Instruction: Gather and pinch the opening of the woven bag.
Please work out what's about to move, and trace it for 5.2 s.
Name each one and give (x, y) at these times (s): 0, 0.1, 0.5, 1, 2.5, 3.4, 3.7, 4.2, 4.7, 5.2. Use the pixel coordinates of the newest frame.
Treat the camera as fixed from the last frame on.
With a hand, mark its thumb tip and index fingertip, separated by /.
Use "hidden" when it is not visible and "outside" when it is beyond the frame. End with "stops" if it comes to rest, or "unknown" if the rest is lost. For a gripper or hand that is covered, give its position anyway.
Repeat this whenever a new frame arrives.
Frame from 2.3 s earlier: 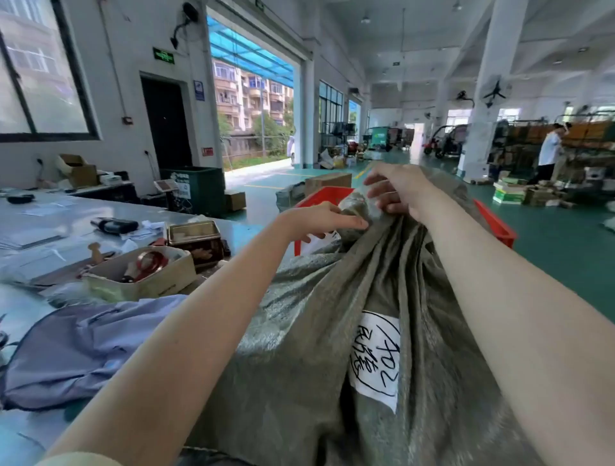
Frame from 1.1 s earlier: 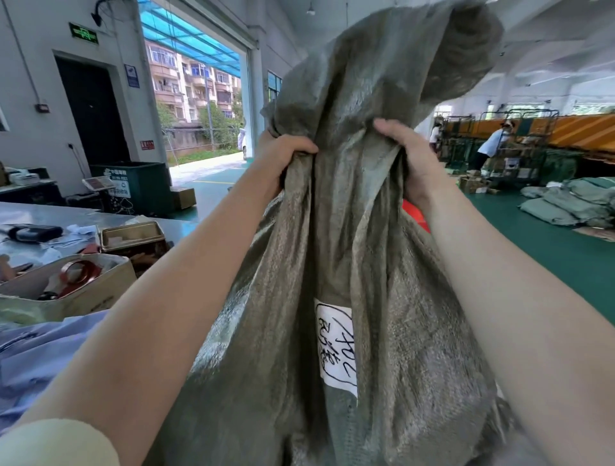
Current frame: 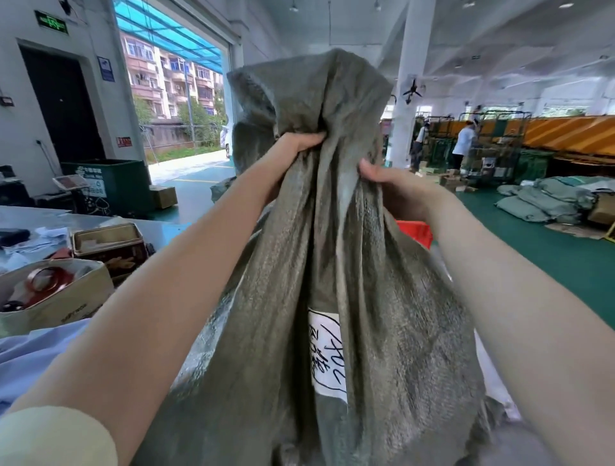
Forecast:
grey-green woven bag: (327, 279) (330, 280) (323, 280) (312, 298) (305, 328) (356, 362) (354, 355) (307, 370) (300, 358) (307, 387)
left hand: (324, 141)/(334, 146) (330, 143)/(343, 152) (337, 147)/(344, 160) (314, 211)/(315, 190) (334, 281)/(296, 203) (393, 312)/(340, 255) (347, 263)/(345, 269) (364, 286)/(379, 275) (457, 401)/(443, 307) (441, 408)/(431, 362)
right hand: (360, 171)/(330, 182) (337, 172)/(320, 180) (302, 172)/(313, 162) (288, 173)/(294, 164) (314, 216)/(295, 224) (359, 239)/(373, 251) (368, 233)/(360, 251) (395, 279)/(363, 272) (447, 366)/(434, 365) (553, 410)/(495, 389)

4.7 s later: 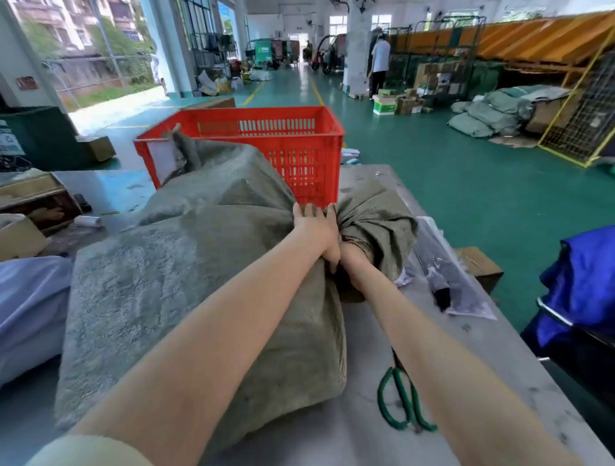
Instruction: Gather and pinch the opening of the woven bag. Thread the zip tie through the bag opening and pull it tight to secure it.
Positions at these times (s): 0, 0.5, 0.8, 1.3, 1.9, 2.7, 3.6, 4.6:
grey-green woven bag: (216, 259) (225, 281) (210, 281) (223, 272) (279, 272) (279, 272) (279, 272) (235, 264)
black zip tie: hidden hidden hidden hidden hidden (445, 296) (443, 348) (384, 393)
left hand: (333, 267)/(328, 200) (331, 278)/(329, 249) (313, 283)/(311, 259) (352, 278)/(340, 245) (442, 305)/(442, 308) (441, 298)/(434, 309) (451, 360)/(437, 365) (372, 290)/(377, 248)
right hand: (331, 246)/(328, 249) (398, 261)/(374, 259) (353, 216)/(356, 213) (397, 274)/(394, 288) (467, 306)/(452, 304) (454, 306)/(444, 296) (443, 336)/(445, 338) (395, 362)/(397, 363)

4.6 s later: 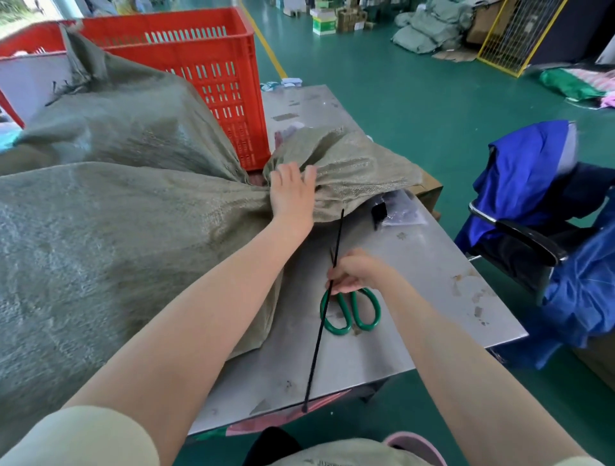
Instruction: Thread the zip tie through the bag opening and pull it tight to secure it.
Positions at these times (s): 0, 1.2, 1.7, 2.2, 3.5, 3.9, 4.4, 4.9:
grey-green woven bag: (139, 207) (109, 206) (160, 205) stops
black zip tie: (324, 307) (305, 248) (259, 142) (242, 121) (275, 164) (292, 183) (297, 173) (296, 178)
left hand: (302, 212)/(302, 167) (287, 187)/(282, 154) (260, 155)/(266, 163) (251, 129)/(246, 144) (278, 136)/(270, 153) (291, 137)/(283, 166) (306, 157)/(283, 172) (300, 170)/(286, 178)
right hand: (333, 278)/(333, 278) (289, 222)/(286, 222) unknown

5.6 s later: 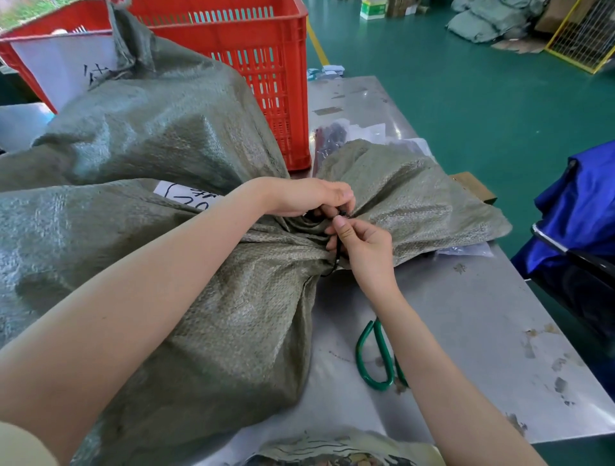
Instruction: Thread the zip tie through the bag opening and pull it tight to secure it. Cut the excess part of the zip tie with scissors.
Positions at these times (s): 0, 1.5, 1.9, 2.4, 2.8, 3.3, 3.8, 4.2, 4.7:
black zip tie: (339, 226) (313, 233) (313, 232) (303, 204) (313, 223) (321, 250) (337, 246) (334, 265) (314, 261)
green-handled scissors: (377, 341) (377, 341) (377, 341) (377, 341) (377, 341) (377, 341) (377, 341) (385, 338) (398, 335)
left hand: (350, 198)/(347, 218) (308, 232)/(317, 226) (301, 230)/(313, 224) (299, 231)/(305, 227) (304, 233)/(309, 229) (303, 238)/(311, 231) (310, 235)/(314, 239) (311, 236)/(320, 231) (310, 245)/(318, 239)
right hand: (334, 215)/(329, 232) (315, 218)/(313, 250) (307, 235)/(319, 258) (294, 218)/(300, 249) (303, 209)/(306, 238) (304, 240)/(310, 253) (385, 307)/(382, 326) (381, 342)/(403, 321) (398, 339)/(403, 328)

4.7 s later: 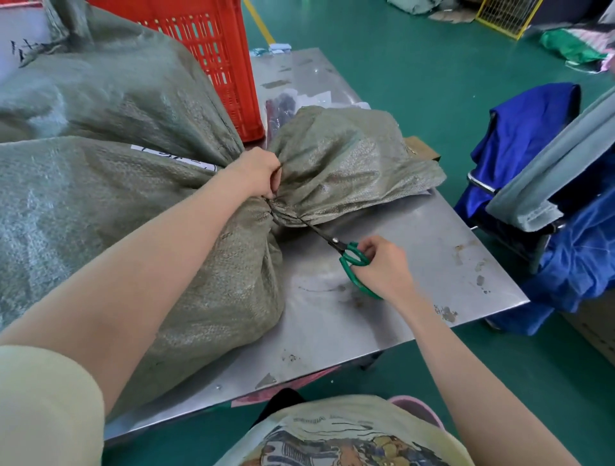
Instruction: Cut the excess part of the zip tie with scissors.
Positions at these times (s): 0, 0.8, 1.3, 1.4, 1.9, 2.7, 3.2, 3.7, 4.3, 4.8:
black zip tie: (275, 210) (257, 164) (252, 149) (251, 147) (249, 146) (248, 146) (250, 148) (268, 190) stops
green-handled scissors: (348, 253) (313, 185) (309, 171) (309, 167) (315, 167) (302, 173) (304, 174) (351, 184) (409, 257) (404, 268)
black zip tie tail piece: hidden hidden hidden hidden hidden hidden hidden hidden (358, 261) (380, 277)
left hand: (269, 196)/(276, 190) (261, 163)/(259, 163) (257, 161)/(258, 156) (254, 156)/(257, 152) (251, 157)/(253, 151) (252, 160)/(252, 155) (252, 153)/(251, 152) (304, 168)/(300, 169) (355, 230)/(355, 233) (336, 216)/(343, 219)
right hand: (352, 263)/(355, 253) (314, 193)/(326, 173) (310, 185)/(322, 164) (311, 181)/(322, 158) (318, 177)/(324, 158) (298, 187)/(318, 177) (306, 181)/(318, 171) (349, 193)/(367, 196) (407, 262)/(425, 266) (388, 238)/(397, 248)

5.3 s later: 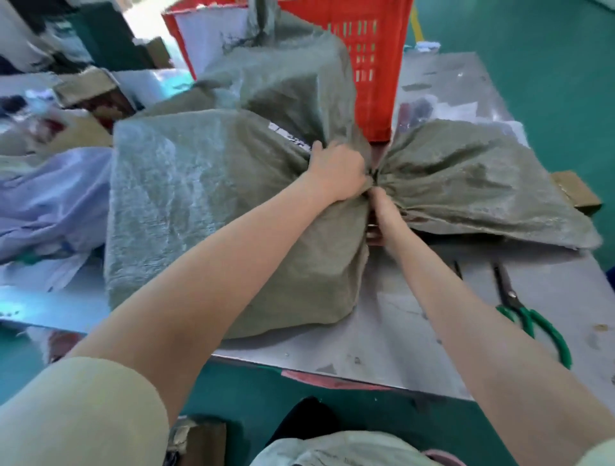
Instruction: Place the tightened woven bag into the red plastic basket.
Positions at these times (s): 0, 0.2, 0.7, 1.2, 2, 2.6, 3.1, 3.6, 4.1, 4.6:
grey-green woven bag: (259, 187) (256, 177) (230, 172) (251, 126) (250, 115) (247, 76) outside outside outside outside
black zip tie: (375, 177) (361, 137) (213, 4) outside outside outside outside outside outside outside
left hand: (361, 168)/(355, 162) (341, 148)/(341, 149) (204, 32)/(214, 44) (124, 54)/(104, 53) (160, 49)/(162, 64) outside outside outside outside outside
right hand: (362, 181)/(355, 201) (347, 144)/(341, 161) (241, 42)/(230, 57) outside (228, 52)/(254, 54) outside outside outside outside outside

